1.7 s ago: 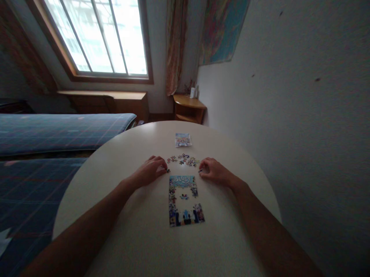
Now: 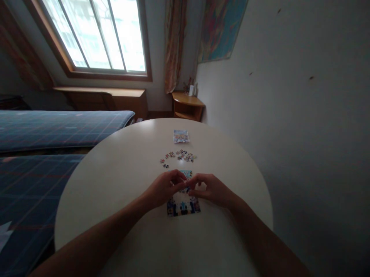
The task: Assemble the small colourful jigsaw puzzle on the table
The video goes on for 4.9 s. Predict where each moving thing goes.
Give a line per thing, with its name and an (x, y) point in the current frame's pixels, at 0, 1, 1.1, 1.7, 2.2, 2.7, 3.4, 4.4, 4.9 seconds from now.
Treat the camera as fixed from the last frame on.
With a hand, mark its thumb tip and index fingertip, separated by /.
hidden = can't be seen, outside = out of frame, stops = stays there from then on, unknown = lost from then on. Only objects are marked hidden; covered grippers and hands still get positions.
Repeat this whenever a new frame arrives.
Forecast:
dark blue jigsaw piece: (188, 185) (187, 189) (187, 190) (185, 193) (194, 180) (186, 194) (187, 196) stops
left hand: (188, 184)/(187, 183) (184, 190)/(184, 192) (184, 191)/(185, 193) (178, 208)/(186, 180) (174, 190)/(178, 173) (178, 205)/(182, 175) unknown
right hand: (188, 194)/(186, 187) (190, 188)/(188, 187) (192, 190)/(188, 189) (190, 194)/(186, 194) (199, 182)/(192, 178) (190, 192)/(186, 193) (192, 198)/(185, 196) (190, 207)/(183, 198) (189, 203)/(188, 196)

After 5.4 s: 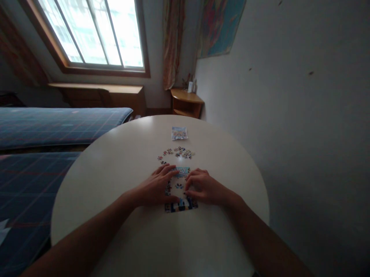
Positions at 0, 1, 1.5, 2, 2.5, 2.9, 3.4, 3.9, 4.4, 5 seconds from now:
dark blue jigsaw piece: (186, 193) (201, 165) stops
blue patterned jigsaw piece: hidden hidden hidden (185, 150) (185, 150) (196, 150) (203, 153) (203, 158) (185, 177) (179, 178)
left hand: (177, 202)/(180, 172) (159, 165)/(162, 161) (167, 168)/(165, 157) (170, 169)/(167, 155) (158, 163)/(159, 157) (155, 160)/(156, 158) (159, 164)/(162, 158) (174, 186)/(179, 183) (176, 185)/(181, 182) (176, 179)/(177, 180)
right hand: (186, 194)/(186, 192) (202, 159)/(200, 158) (180, 181)/(176, 166) (187, 152)/(186, 151) (186, 150)/(186, 150) (197, 152)/(197, 151) (204, 155)/(204, 154) (203, 161)/(203, 157) (187, 177)/(185, 177) (180, 181)/(180, 180)

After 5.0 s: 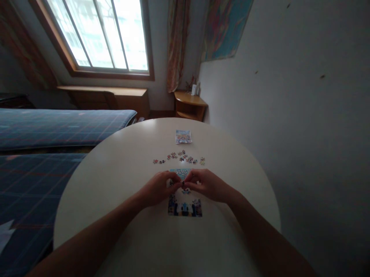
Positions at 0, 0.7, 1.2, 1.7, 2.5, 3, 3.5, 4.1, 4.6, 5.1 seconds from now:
blue patterned jigsaw piece: (183, 184) (184, 191) (184, 191) (184, 190) (185, 192) (184, 193) (183, 182) (183, 185) (185, 194) (183, 198)
left hand: (181, 185)/(181, 186) (176, 190)/(182, 190) (177, 189)/(182, 189) (179, 189)/(178, 191) (179, 198)/(180, 197) (179, 196)/(179, 195) (182, 184)/(181, 178) (180, 181)/(182, 183) (180, 197)/(183, 200) (177, 197)/(181, 201)
right hand: (184, 187)/(185, 186) (188, 193)/(187, 191) (188, 194)/(188, 192) (187, 195)/(189, 192) (188, 195)/(188, 192) (187, 195)/(186, 191) (184, 186)/(183, 182) (183, 194)/(187, 187) (190, 194)/(190, 194) (186, 204)/(187, 199)

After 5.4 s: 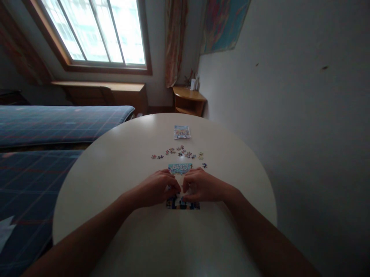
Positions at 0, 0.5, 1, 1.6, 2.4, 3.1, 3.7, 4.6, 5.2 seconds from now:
blue patterned jigsaw piece: (182, 192) (182, 192) (185, 184) (188, 187) (188, 188) (188, 194) stops
left hand: (177, 192)/(179, 194) (177, 192)/(180, 196) (183, 184)/(184, 184) (187, 187)/(187, 188) (182, 193)/(183, 180) (183, 207)/(185, 175) (184, 208)/(184, 175) (179, 194)/(181, 169) (176, 179)/(176, 165)
right hand: (185, 199)/(186, 194) (184, 200)/(186, 194) (187, 188)/(187, 188) (190, 191)/(190, 192) (191, 188)/(184, 186) (190, 193)/(186, 195) (191, 195)/(188, 197) (206, 169)/(204, 164) (206, 168)/(204, 164)

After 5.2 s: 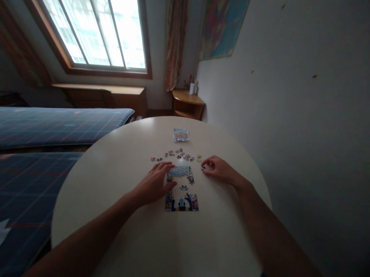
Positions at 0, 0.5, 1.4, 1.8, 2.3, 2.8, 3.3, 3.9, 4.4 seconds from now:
dark blue jigsaw piece: (203, 168) (200, 170) (183, 184) (180, 189) (178, 194) (175, 196) stops
left hand: (175, 181)/(175, 167) (172, 175)/(173, 169) (174, 183)/(175, 185) (175, 189)/(174, 193) (172, 192)/(173, 195) (171, 188)/(171, 187) (168, 179)/(171, 169) (163, 167)/(168, 160) (163, 164)/(167, 159)
right hand: (204, 171)/(202, 166) (200, 171)/(198, 167) (183, 184)/(183, 184) (183, 198)/(183, 190) (183, 204)/(181, 192) (183, 205)/(179, 193) (195, 170)/(192, 170) (200, 165)/(196, 158) (198, 162)/(196, 157)

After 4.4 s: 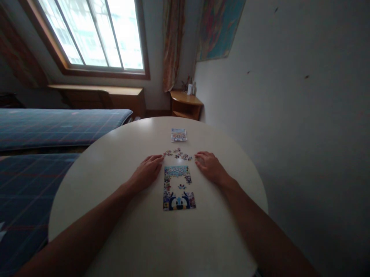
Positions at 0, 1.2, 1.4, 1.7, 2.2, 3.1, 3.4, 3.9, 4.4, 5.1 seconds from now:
yellow-green jigsaw piece: hidden (199, 161) (197, 161) (194, 162) (188, 163) (172, 172) (171, 173) (173, 174) (171, 175) (171, 177)
left hand: (161, 164)/(165, 159) (149, 161)/(152, 158) (152, 162)/(153, 157) (162, 168)/(162, 162) (167, 177)/(170, 168) (168, 184)/(173, 173) stops
right hand: (196, 161)/(194, 156) (197, 163)/(197, 158) (197, 162)/(196, 161) (197, 162)/(196, 162) (190, 167)/(187, 167) (173, 175)/(172, 174) (174, 175)/(170, 174) (176, 172)/(173, 173) (175, 175)/(171, 176) (174, 179)/(173, 179)

